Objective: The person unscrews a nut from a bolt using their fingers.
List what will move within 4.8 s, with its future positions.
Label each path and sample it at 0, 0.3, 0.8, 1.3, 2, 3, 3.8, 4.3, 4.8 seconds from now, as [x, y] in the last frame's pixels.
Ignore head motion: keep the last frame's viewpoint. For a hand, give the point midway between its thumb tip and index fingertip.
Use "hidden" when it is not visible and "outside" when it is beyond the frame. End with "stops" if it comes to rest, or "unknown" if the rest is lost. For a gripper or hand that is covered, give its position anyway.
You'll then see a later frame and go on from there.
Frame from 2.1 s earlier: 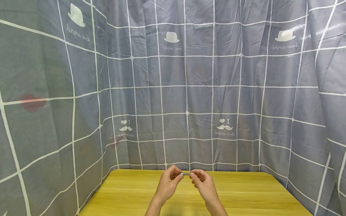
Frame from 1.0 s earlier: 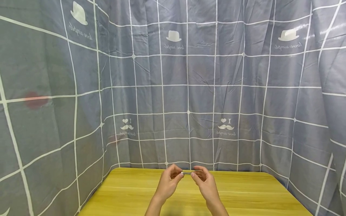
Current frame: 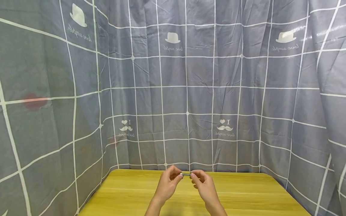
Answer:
metal bolt: [185, 175] [185, 174] [185, 174] [185, 174] [185, 175] [184, 175] [173, 192] [172, 198] [171, 202]
small metal nut: [191, 175] [191, 174] [191, 174] [191, 174] [190, 175] [194, 175] [208, 191] hidden hidden
left hand: [181, 175] [181, 175] [180, 174] [180, 175] [181, 175] [178, 176] [168, 193] [167, 200] [165, 204]
right hand: [188, 174] [190, 173] [189, 174] [189, 174] [189, 174] [192, 177] [206, 193] [208, 202] [208, 205]

